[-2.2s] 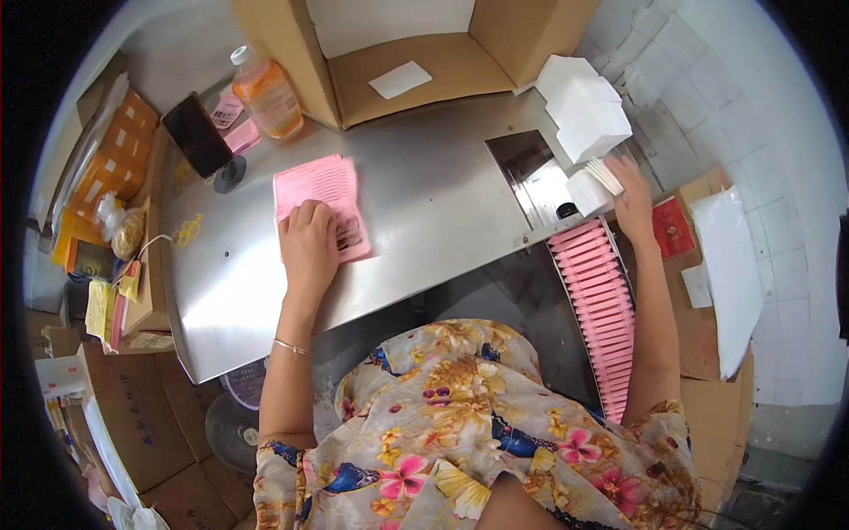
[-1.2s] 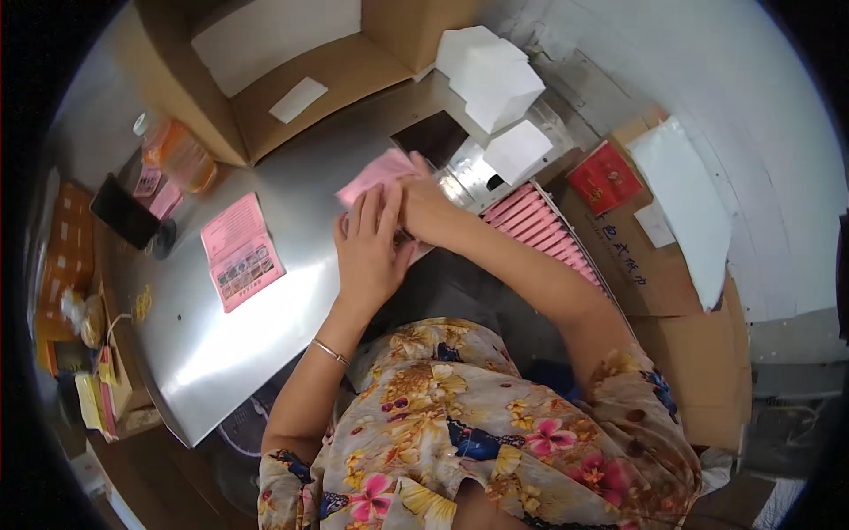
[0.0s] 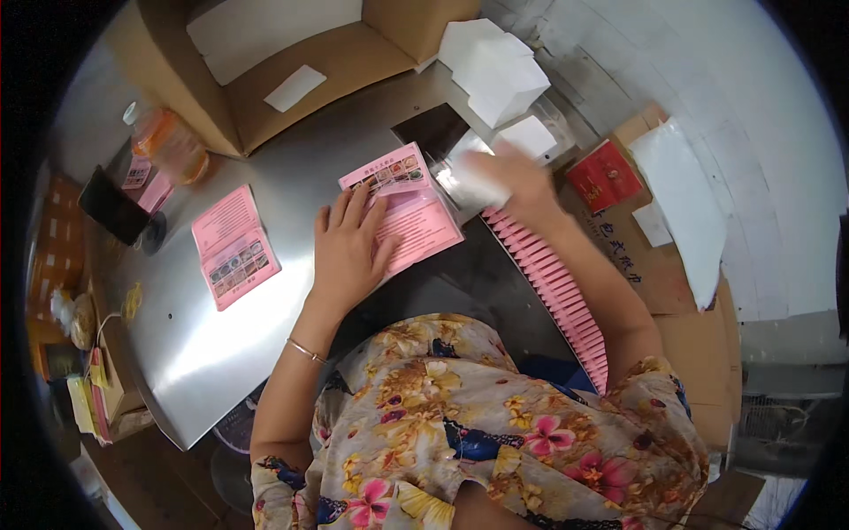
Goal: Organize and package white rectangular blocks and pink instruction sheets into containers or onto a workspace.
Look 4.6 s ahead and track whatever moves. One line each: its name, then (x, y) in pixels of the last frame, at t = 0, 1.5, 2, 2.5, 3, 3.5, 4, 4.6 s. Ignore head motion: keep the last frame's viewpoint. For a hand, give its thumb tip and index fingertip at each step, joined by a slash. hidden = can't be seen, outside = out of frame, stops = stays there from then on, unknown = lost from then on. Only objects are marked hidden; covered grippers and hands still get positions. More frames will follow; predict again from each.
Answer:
pink printed sleeve: (235, 246) (370, 229) (393, 210) (370, 191) (382, 201) (384, 231) (410, 197) (446, 167)
bunch of folded white tissues: (525, 138) (527, 144) (469, 196) hidden hidden hidden hidden hidden
bunch of folded white tissues: hidden hidden (527, 141) (527, 141) (530, 143) (531, 130) (429, 203) hidden
left hand: (387, 235)/(379, 200) (370, 249)/(371, 238) (391, 243)/(384, 200) (389, 224)/(371, 177) (399, 217)/(394, 198) (376, 248)/(375, 229) (417, 239)/(400, 184) (255, 256)/(249, 238)
right hand: (482, 182)/(465, 160) (518, 156)/(514, 144) (476, 201)/(454, 189) (398, 211)/(381, 201) (522, 156)/(517, 141) (535, 141)/(529, 117) (430, 217)/(412, 202) (471, 177)/(448, 163)

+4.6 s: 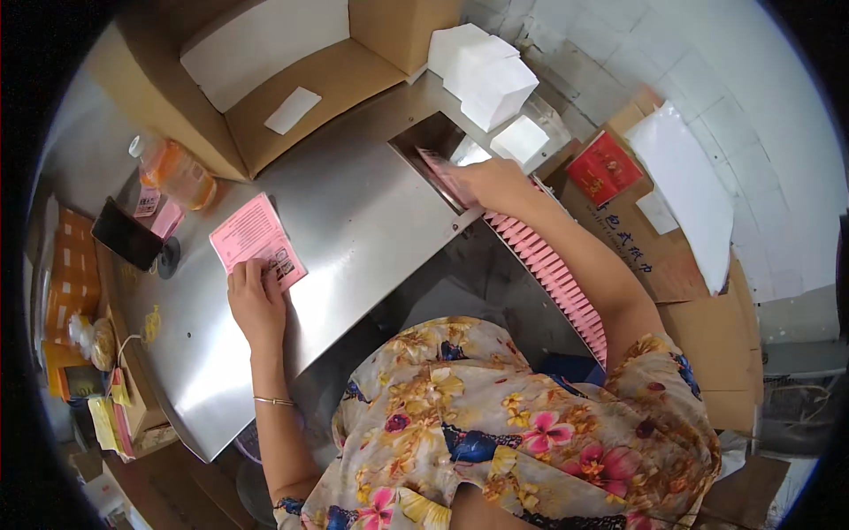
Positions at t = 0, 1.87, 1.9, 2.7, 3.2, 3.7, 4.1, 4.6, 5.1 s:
pink printed sleeve: (257, 248) (377, 204) (384, 200) (390, 231) (403, 208) (432, 179) (484, 179) hidden hidden
bunch of folded white tissues: (519, 139) (378, 194) (377, 191) hidden hidden hidden hidden hidden hidden
bunch of folded white tissues: hidden (519, 146) (519, 146) (459, 187) (420, 206) hidden hidden hidden hidden
tall stack of white tissues: (499, 94) (499, 94) (499, 94) (499, 94) (499, 94) (499, 94) (499, 94) (498, 96) (514, 120)
bunch of folded white tissues: hidden hidden hidden hidden hidden (511, 80) (511, 80) (511, 78) (522, 96)
left hand: (266, 276)/(259, 259) (394, 227)/(374, 200) (392, 229)/(376, 210) (381, 265)/(371, 227) (407, 244)/(395, 192) (392, 251)/(378, 219) (396, 253)/(390, 228) stops
right hand: (469, 182)/(445, 171) (429, 196)/(416, 186) (451, 188)/(439, 176) (489, 189)/(459, 174) (436, 212)/(401, 209) (454, 188)/(446, 181) (491, 96)/(488, 80) (495, 94)/(490, 86) (532, 114)/(522, 82)

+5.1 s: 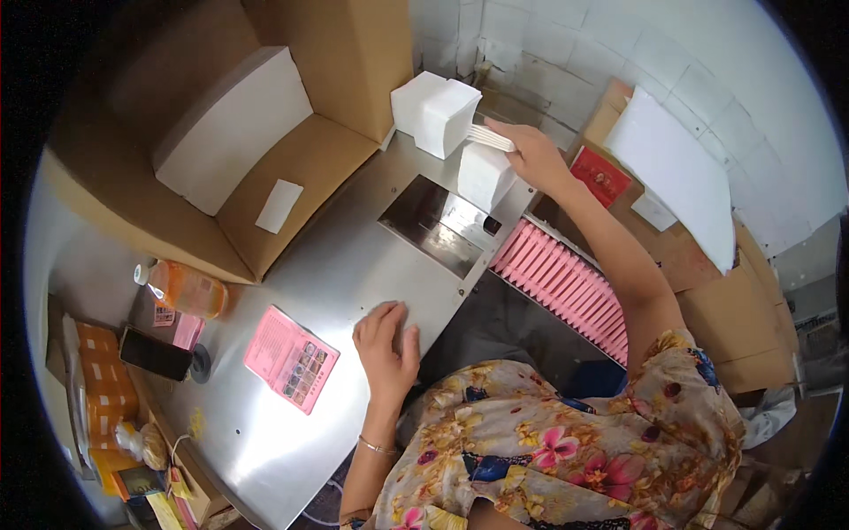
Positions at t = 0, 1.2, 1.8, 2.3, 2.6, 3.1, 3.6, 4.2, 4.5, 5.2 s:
pink printed sleeve: (291, 358) (395, 295) (388, 290) (386, 310) (392, 302) (384, 270) hidden hidden hidden hidden
pink printed sleeve: hidden (291, 356) (291, 356) (291, 356) (291, 356) (291, 356) (305, 344) (335, 331) (384, 314) (380, 317)
bunch of folded white tissues: (491, 138) (418, 342) (381, 292) hidden hidden hidden hidden hidden hidden hidden
left hand: (411, 330)/(401, 310) (403, 340)/(388, 300) (389, 321)/(376, 304) (391, 316)/(383, 309) (395, 333)/(375, 301) (406, 299)/(386, 257) (304, 351)/(303, 352) (340, 336)/(339, 337) (398, 321)/(397, 319) (376, 348)/(367, 319)
right hand: (505, 152)/(487, 123) (432, 335)/(408, 338) (433, 271)/(411, 269) (484, 178)/(475, 165) (498, 172)/(473, 153) (388, 272)/(373, 268) (460, 238)/(442, 232) (487, 179)/(482, 166) (486, 189)/(483, 179) (499, 169)/(481, 147)

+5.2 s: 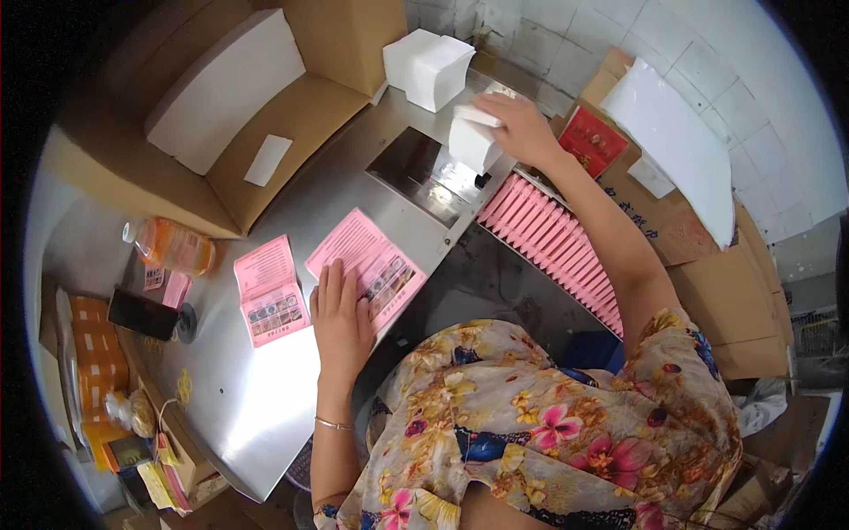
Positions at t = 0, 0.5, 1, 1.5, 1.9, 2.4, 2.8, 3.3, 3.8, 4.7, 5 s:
pink printed sleeve: (365, 269) (357, 239) (360, 235) (378, 270) (381, 232) (419, 197) (460, 192) hidden hidden hidden hidden
pink printed sleeve: (271, 291) (271, 291) (271, 291) (271, 291) (271, 291) (263, 296) (367, 278) (368, 274) (378, 244) (363, 241) (347, 241)
bunch of folded white tissues: hidden hidden hidden hidden (483, 126) (483, 126) (477, 127) (479, 129) (404, 241) hidden hidden
left hand: (361, 301)/(352, 272) (401, 269)/(371, 221) (378, 249)/(372, 236) (377, 299)/(366, 268) (404, 263)/(378, 217) (272, 305)/(267, 297) (393, 275)/(390, 272) (363, 300)/(348, 274) (404, 269)/(375, 231) (398, 274)/(363, 232) (376, 258)/(348, 225)
right hand: (491, 124)/(473, 102) (382, 248)/(365, 242) (468, 140)/(462, 124) (496, 130)/(475, 107) (386, 235)/(365, 230) (439, 199)/(430, 195) (476, 141)/(472, 123) (481, 137)/(470, 118) (413, 249)/(380, 247) (374, 239)/(350, 231) (383, 250)/(365, 246)

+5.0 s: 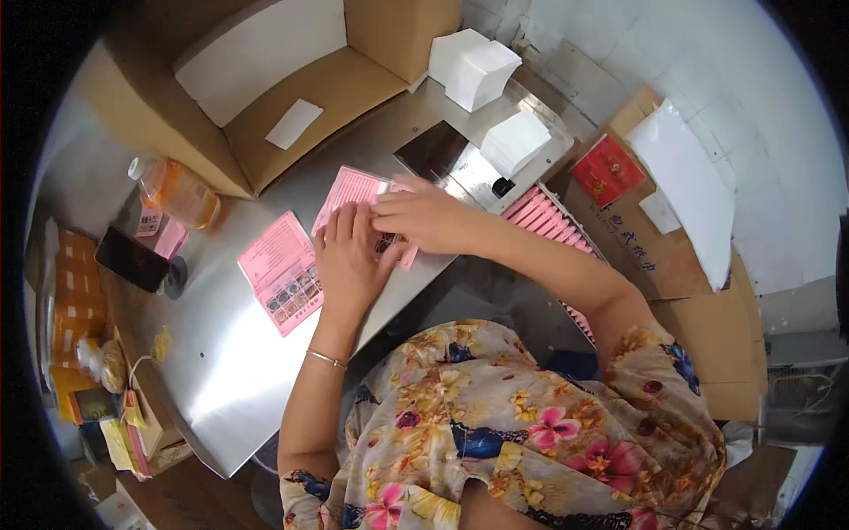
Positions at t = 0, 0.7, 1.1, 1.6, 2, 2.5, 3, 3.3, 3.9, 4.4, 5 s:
pink printed sleeve: (366, 217) (376, 248) (390, 261) (408, 225) (413, 222) (383, 204) (419, 192) (445, 192) (497, 193) hidden hidden
pink printed sleeve: (283, 272) (283, 272) (283, 272) (283, 272) (283, 272) (283, 272) (283, 272) (283, 272) (348, 231) (396, 249) (378, 223)
bunch of folded white tissues: (517, 136) (519, 140) (511, 140) (424, 237) (422, 218) hidden hidden hidden hidden hidden hidden
bunch of folded white tissues: hidden hidden hidden (521, 138) (521, 138) (521, 138) (521, 138) (521, 138) (518, 139) (508, 125) hidden
left hand: (390, 240)/(369, 201) (399, 246)/(382, 243) (394, 273)/(386, 261) (420, 258)/(400, 216) (440, 262)/(409, 204) (415, 246)/(386, 203) (363, 271)/(354, 242) (297, 259)/(288, 235) (349, 257)/(347, 254) (387, 276)/(377, 242) (405, 248)/(385, 198)
right hand: (397, 233)/(379, 227) (502, 153)/(499, 134) (506, 154)/(497, 133) (433, 240)/(404, 232) (421, 227)/(410, 213) (409, 231)/(398, 211) (406, 232)/(401, 193) (463, 189)/(455, 165) (513, 149)/(506, 140) (514, 141)/(497, 111) (400, 243)/(387, 230)

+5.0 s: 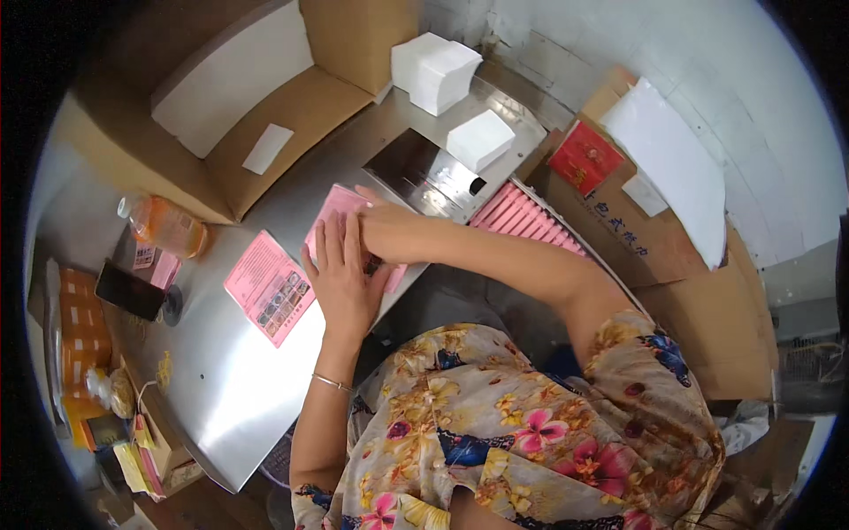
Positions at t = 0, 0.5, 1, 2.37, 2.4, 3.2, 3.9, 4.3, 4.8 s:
pink printed sleeve: (353, 237) (368, 247) (362, 255) (364, 232) (361, 232) (453, 174) hidden hidden hidden
pink printed sleeve: (271, 288) (271, 288) (271, 288) (271, 288) (271, 288) (263, 285) (337, 260) (361, 261) (338, 230)
bunch of folded white tissues: hidden hidden hidden (475, 141) (475, 141) (480, 140) (473, 143) (449, 181) hidden
left hand: (382, 259)/(354, 213) (363, 250)/(360, 240) (360, 252)/(355, 253) (395, 268)/(364, 218) (391, 264)/(357, 212) (279, 300)/(264, 279) (361, 281)/(359, 272) (364, 296)/(351, 259) (385, 253)/(342, 206)
right hand: (380, 254)/(367, 243) (469, 150)/(466, 135) (482, 147)/(470, 121) (383, 237)/(369, 229) (376, 236)/(366, 228) (474, 153)/(472, 137) (469, 159)/(466, 140) (459, 187)/(441, 162) (351, 250)/(332, 238)

